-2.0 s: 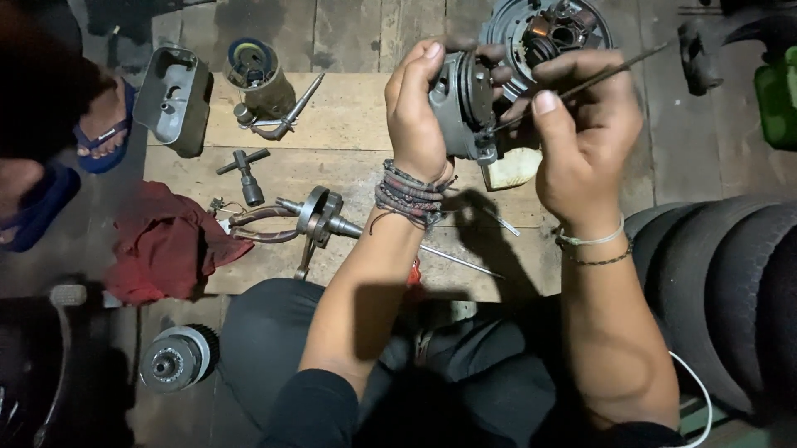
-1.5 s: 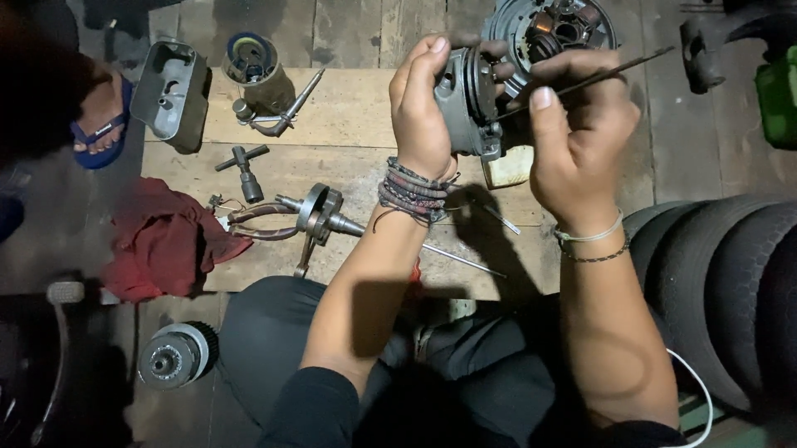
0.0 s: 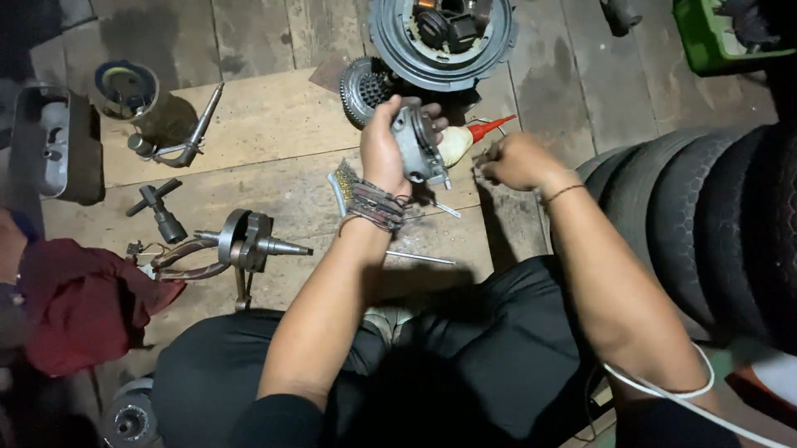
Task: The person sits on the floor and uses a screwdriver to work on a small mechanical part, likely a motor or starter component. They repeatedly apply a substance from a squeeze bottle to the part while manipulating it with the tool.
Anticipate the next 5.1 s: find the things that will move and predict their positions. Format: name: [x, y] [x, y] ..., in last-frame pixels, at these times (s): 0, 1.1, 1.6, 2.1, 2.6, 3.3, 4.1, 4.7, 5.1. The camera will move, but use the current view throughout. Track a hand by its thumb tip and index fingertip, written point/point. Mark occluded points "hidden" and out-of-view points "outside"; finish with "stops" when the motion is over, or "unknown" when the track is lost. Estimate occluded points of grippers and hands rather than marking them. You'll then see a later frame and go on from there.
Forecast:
grey round metal engine part: [417, 143] [395, 133] [394, 134] [396, 141] [398, 141] [391, 141] [255, 101] [230, 117] [224, 134]
thin metal screwdriver rod: [496, 152] [494, 141] [489, 142] [500, 140] [503, 141] [479, 146] [406, 29] [419, 113] [391, 200]
left hand: [397, 96]/[418, 100] [367, 91]/[390, 92] [366, 91]/[391, 92] [372, 94]/[394, 98] [374, 95]/[395, 100] [368, 99]/[388, 104] [159, 55]/[191, 35] [86, 125]/[152, 57] [67, 161]/[142, 82]
right hand: [487, 170]/[489, 174] [496, 144]/[480, 140] [488, 127]/[485, 135] [493, 139]/[488, 138] [496, 141]/[484, 143] [472, 154]/[473, 155] [397, 47]/[388, 28] [425, 105]/[423, 88] [340, 183]/[339, 168]

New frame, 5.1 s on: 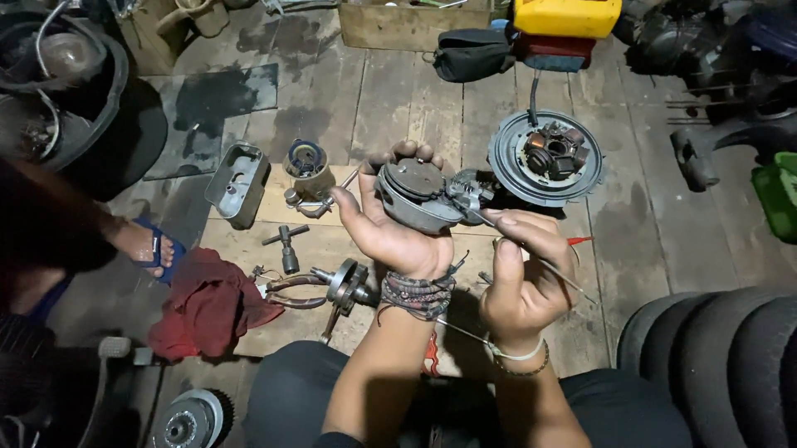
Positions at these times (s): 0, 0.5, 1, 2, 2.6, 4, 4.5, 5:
grey round metal engine part: [420, 195] [411, 194] [411, 193] [415, 195] [417, 201] [504, 244] [496, 242] [494, 241]
thin metal screwdriver rod: [533, 255] [541, 260] [533, 251] [528, 247] [521, 254] [575, 256] [588, 248] [568, 249]
left hand: [332, 191]/[387, 158] [325, 191]/[373, 161] [333, 183]/[373, 163] [346, 177]/[380, 165] [335, 202]/[386, 174] [482, 201]/[504, 217] [470, 198]/[493, 213] [468, 199]/[490, 212]
right hand: [502, 237]/[499, 228] [514, 244]/[502, 236] [506, 230]/[493, 226] [504, 224]/[491, 220] [496, 234]/[485, 222] [567, 251]/[577, 254] [576, 243]/[578, 246] [568, 237]/[560, 249]

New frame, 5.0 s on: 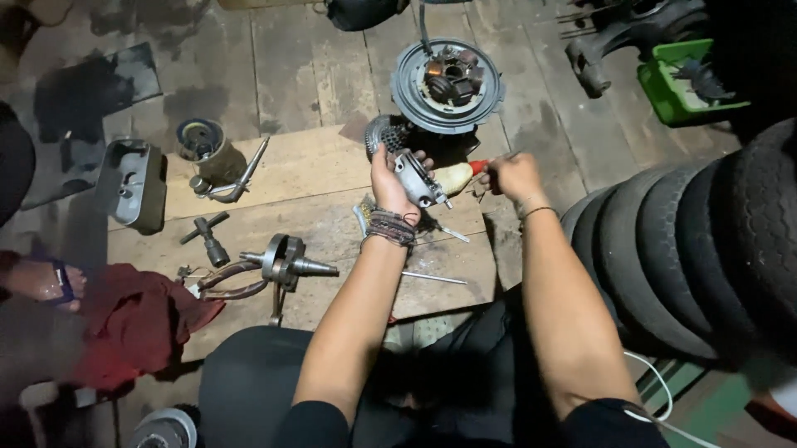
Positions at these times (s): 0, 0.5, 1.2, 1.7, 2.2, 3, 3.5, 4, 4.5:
grey round metal engine part: [417, 179] [390, 158] [350, 145] [368, 150] [359, 149] [360, 157] [381, 161] [403, 166] [412, 177]
thin metal screwdriver rod: [488, 172] [499, 139] [453, 170] [452, 180] [456, 180] [450, 207] [489, 160] [471, 178] [476, 155]
left hand: [382, 143]/[407, 152] [343, 130]/[371, 133] [270, 141]/[312, 120] [294, 146]/[334, 125] [285, 147]/[323, 126] [295, 150]/[324, 134] [304, 127]/[362, 119] [342, 115]/[396, 128] [374, 122]/[409, 133]
right hand: [486, 161]/[481, 173] [499, 123]/[492, 146] [425, 160]/[406, 146] [429, 160]/[410, 148] [439, 159]/[420, 150] [423, 191]/[407, 174] [477, 144]/[465, 138] [438, 161]/[424, 150] [456, 149]/[436, 141]

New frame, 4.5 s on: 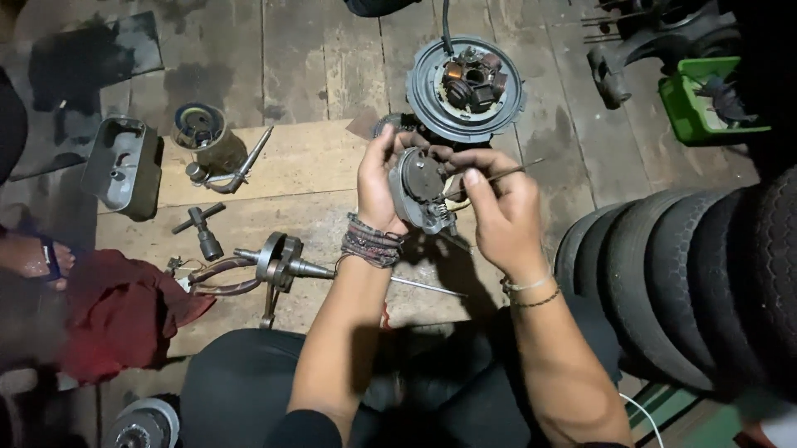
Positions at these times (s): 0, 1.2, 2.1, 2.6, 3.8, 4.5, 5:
grey round metal engine part: [422, 189] [423, 180] [399, 172] [396, 173] [388, 173] [394, 172] [387, 169]
thin metal screwdriver rod: [496, 178] [507, 163] [486, 184] [454, 210] [447, 218] [465, 198] [475, 187]
left hand: [386, 127]/[423, 143] [374, 132]/[413, 140] [340, 152]/[376, 144] [338, 158]/[374, 149] [324, 161]/[362, 146] [327, 159]/[367, 145] [320, 158]/[355, 145]
right hand: [475, 170]/[454, 159] [491, 154]/[472, 149] [463, 173]/[442, 169] [436, 182]/[422, 173] [427, 189]/[414, 180] [445, 177]/[431, 168] [456, 174]/[441, 164]

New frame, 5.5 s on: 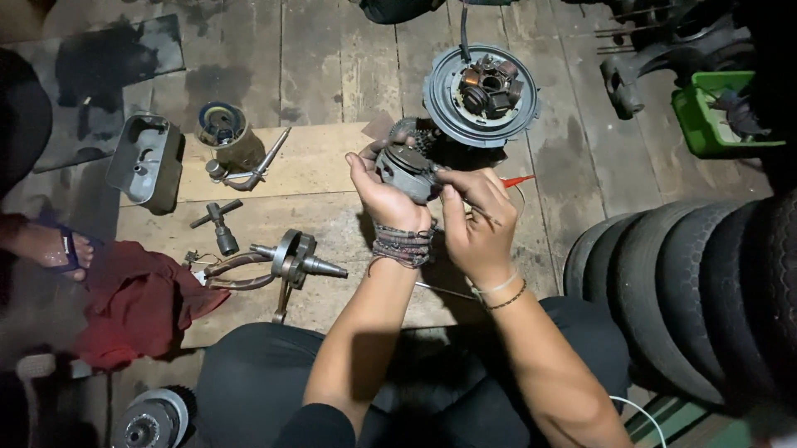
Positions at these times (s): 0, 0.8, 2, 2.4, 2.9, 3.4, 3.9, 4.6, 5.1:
grey round metal engine part: [407, 172] [404, 171] [409, 170] [413, 170] [414, 169] [413, 169] [421, 170] [434, 191] [419, 178]
thin metal screwdriver rod: [471, 205] [452, 222] [487, 210] [489, 205] [493, 202] [485, 205] [523, 175] [500, 202] [528, 175]
left hand: [349, 156]/[384, 147] [349, 161]/[383, 153] [345, 149]/[384, 141] [350, 141]/[393, 137] [355, 139]/[392, 138] [358, 137]/[396, 134] [367, 138]/[404, 134] [392, 158]/[416, 162] [363, 151]/[397, 151]
right hand: [449, 182]/[436, 177] [440, 193]/[424, 186] [461, 181]/[451, 174] [467, 180]/[453, 173] [473, 183]/[461, 174] [464, 188]/[456, 178] [520, 160]/[511, 154] [492, 205]/[498, 208] [521, 169]/[512, 158]

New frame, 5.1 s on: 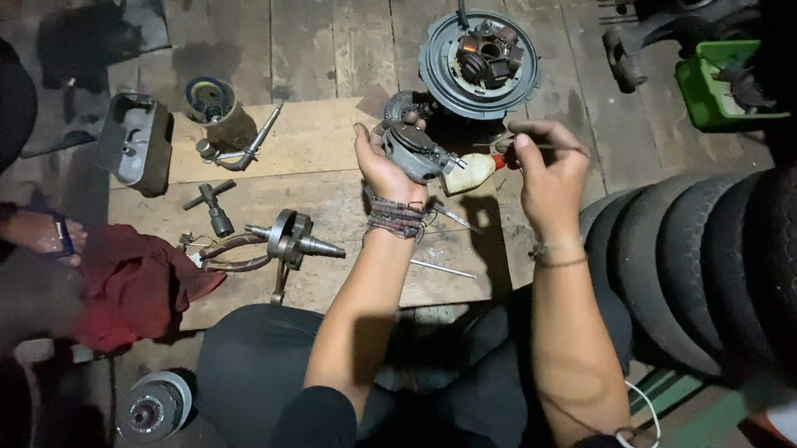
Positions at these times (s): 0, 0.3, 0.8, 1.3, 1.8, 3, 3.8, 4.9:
grey round metal engine part: [416, 152] [414, 145] [408, 147] [427, 147] [398, 135] [419, 151] [408, 144] [424, 172]
thin metal screwdriver rod: [529, 146] [500, 182] [478, 197] [471, 208] [483, 201] [491, 192] [495, 178] [502, 172]
left hand: [358, 124]/[393, 123] [345, 117]/[387, 114] [341, 128]/[382, 119] [389, 147]/[411, 130] [370, 124]/[381, 113] [353, 129]/[396, 117] [341, 118]/[385, 113] [387, 143]/[411, 149]
right hand: [522, 139]/[512, 127] [477, 161]/[464, 153] [457, 167]/[444, 159] [459, 174]/[450, 165] [479, 181]/[471, 173] [475, 167]/[467, 159] [476, 158]/[477, 147] [504, 173]/[501, 172]

